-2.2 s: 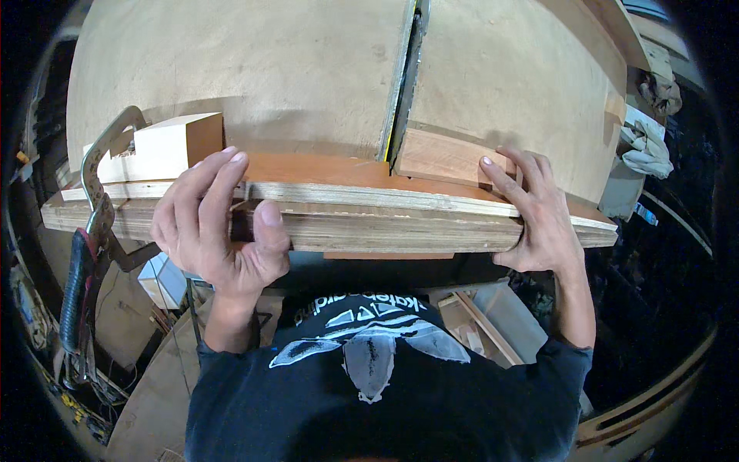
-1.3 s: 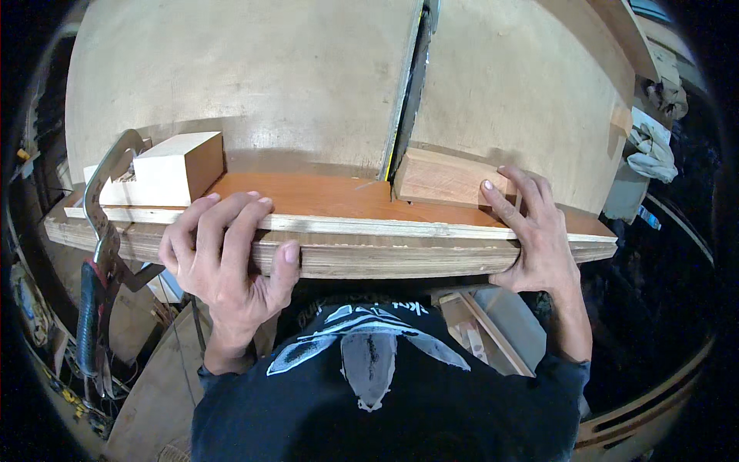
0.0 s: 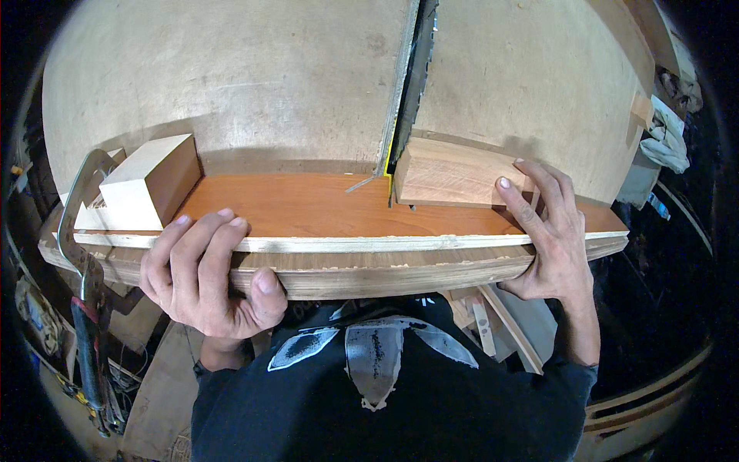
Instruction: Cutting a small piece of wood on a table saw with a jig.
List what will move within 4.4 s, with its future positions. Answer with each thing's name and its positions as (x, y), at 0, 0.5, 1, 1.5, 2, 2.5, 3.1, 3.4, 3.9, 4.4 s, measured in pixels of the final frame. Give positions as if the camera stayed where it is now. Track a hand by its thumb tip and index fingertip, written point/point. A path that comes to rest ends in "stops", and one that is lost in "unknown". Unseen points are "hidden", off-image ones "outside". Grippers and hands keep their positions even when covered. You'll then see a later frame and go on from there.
left hand: (267, 263)/(228, 220) (265, 269)/(233, 224) (264, 273)/(235, 230) (264, 275)/(237, 231) (265, 274)/(236, 231) (272, 273)/(243, 233) (268, 265)/(249, 238) (260, 263)/(245, 231) (261, 269)/(246, 232) (256, 274)/(243, 236)

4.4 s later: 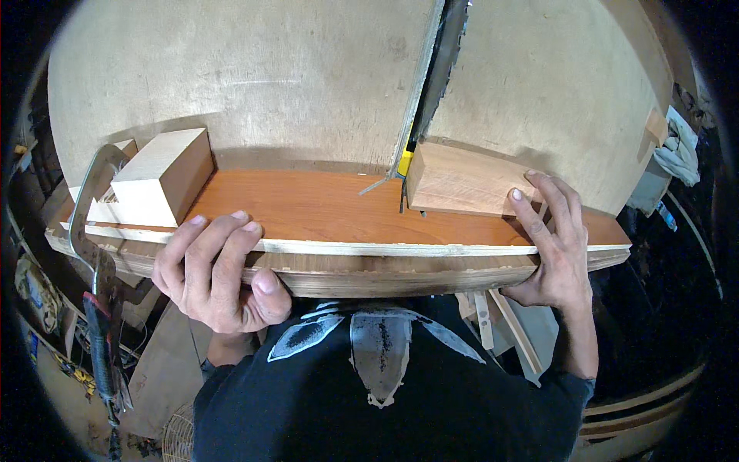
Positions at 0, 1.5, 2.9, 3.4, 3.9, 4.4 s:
small reddish wood block: (473, 180) (496, 123) (481, 118) (480, 111) (478, 105) (481, 132)
plywood crosscut sled with clamped stop block: (390, 40) outside outside outside outside (427, 8)
left hand: (266, 264)/(254, 225) (239, 157)/(269, 133) (103, 146)/(93, 129) (95, 147)/(86, 132) (103, 143)/(95, 133) (145, 185)/(118, 189)
right hand: (508, 270)/(510, 192) (508, 202)/(512, 124) (504, 203)/(509, 123) (498, 192)/(508, 115) (495, 180)/(505, 108) (507, 218)/(514, 143)

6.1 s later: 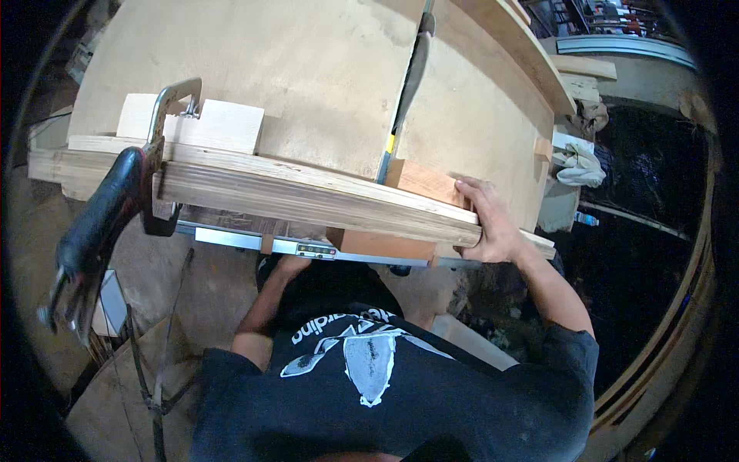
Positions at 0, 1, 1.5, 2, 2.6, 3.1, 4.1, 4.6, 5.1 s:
small reddish wood block: (428, 184) (428, 184) (430, 186) (430, 177) (436, 169) (431, 169) (433, 141) (427, 145) (437, 180)
plywood crosscut sled with clamped stop block: (369, 95) (369, 95) (369, 95) (369, 95) (369, 95) (396, 91) (390, 61) (386, 67) (397, 90)
left hand: (309, 263)/(309, 255) (335, 246)/(332, 241) (327, 249)/(321, 247) (263, 205)/(271, 208) (248, 197)/(265, 197) (132, 155)/(116, 109) (144, 133)/(122, 94) (138, 146)/(118, 108) (218, 202)/(247, 191)
right hand: (464, 247)/(463, 186) (466, 245)/(464, 184) (469, 250)/(462, 186) (462, 242)/(461, 182) (462, 235)/(460, 178) (459, 234)/(458, 178) (458, 206)/(456, 151) (452, 211)/(450, 157) (454, 246)/(464, 184)

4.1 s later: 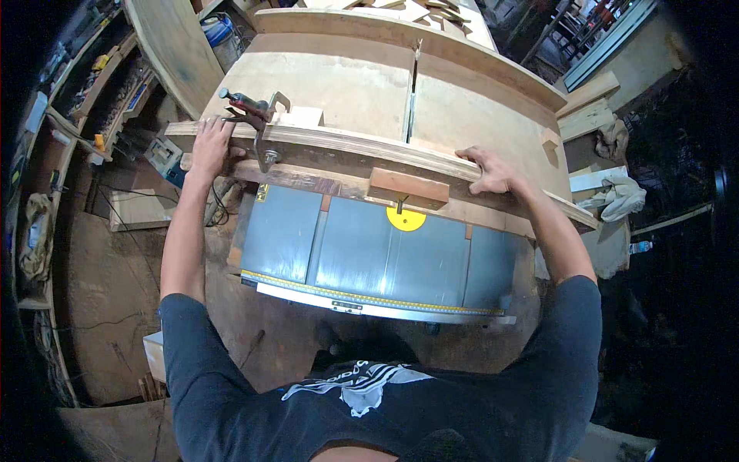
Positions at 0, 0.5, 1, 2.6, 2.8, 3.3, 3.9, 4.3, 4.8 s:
small reddish wood block: (438, 148) (435, 152) (446, 168) (525, 131) (482, 161) (456, 185) (447, 193) stops
plywood crosscut sled with clamped stop block: (393, 103) (393, 107) (402, 116) (398, 123) stops
left hand: (241, 150)/(232, 120) (237, 154)/(230, 124) (286, 235)/(312, 240) (499, 207)/(496, 167) (419, 176)/(417, 157) (364, 161)/(359, 146) (380, 175)/(371, 149) (382, 180)/(373, 152) (382, 182)/(373, 154)
right hand: (475, 192)/(460, 155) (471, 198)/(458, 160) (477, 215)/(471, 171) (538, 143)/(534, 128) (503, 178)/(501, 150) (482, 191)/(476, 180) (477, 193)/(471, 187) stops

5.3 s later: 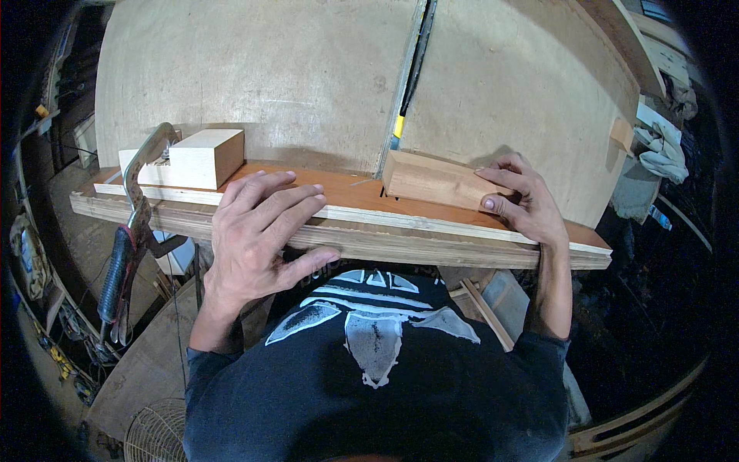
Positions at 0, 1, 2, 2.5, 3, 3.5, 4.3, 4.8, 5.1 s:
small reddish wood block: (443, 181) (444, 182) (446, 181) (440, 179) (443, 178) (443, 178) (446, 167) (449, 171) (452, 151)
left hand: (331, 254)/(316, 201) (332, 257)/(317, 202) (330, 257)/(314, 200) (307, 265)/(295, 225) (220, 271)/(198, 254) (266, 167)/(264, 157) (260, 158)/(281, 146) (263, 162)/(278, 161) (268, 193)/(277, 188)
right hand: (482, 206)/(482, 175) (485, 206)/(482, 175) (486, 226)/(490, 177) (480, 258)/(472, 208) (480, 251)/(474, 206) (461, 236)/(468, 190) (452, 225)/(476, 183) (478, 212)/(497, 167) (481, 188)/(494, 157)

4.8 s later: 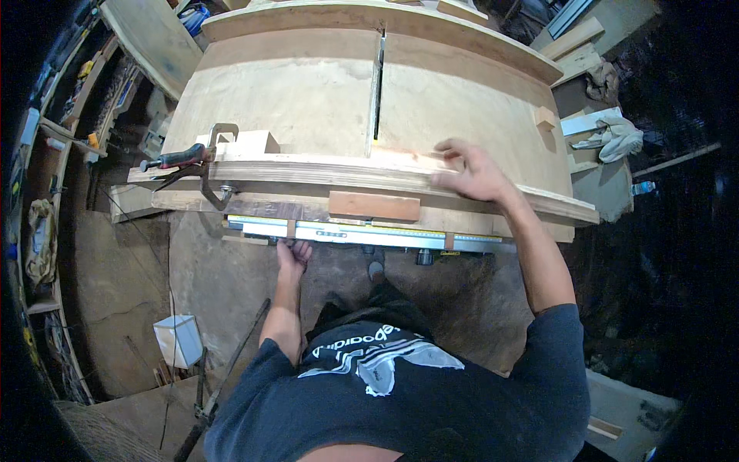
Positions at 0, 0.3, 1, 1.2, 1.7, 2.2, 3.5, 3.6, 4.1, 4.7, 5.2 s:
small reddish wood block: (409, 157) (413, 159) (456, 146) (455, 149) (456, 143) (472, 117) stops
left hand: (281, 234)/(293, 234) (283, 262)/(291, 264) (299, 290)/(297, 290) (296, 304)/(294, 303) (305, 305)/(306, 309) (307, 315)/(307, 315) (298, 304)/(295, 300) (299, 305)/(295, 301) (296, 309)/(295, 305) (301, 305)/(299, 301) (302, 304)/(302, 301)
right hand: (437, 173)/(442, 150) (439, 170)/(447, 162) (487, 170)/(487, 128) (490, 177)/(490, 138) (491, 159)/(488, 131) (498, 141)/(502, 116) (489, 147)/(507, 116) (490, 147)/(505, 118) (488, 148)/(501, 121) (491, 139)/(509, 116) (495, 145)/(509, 119)

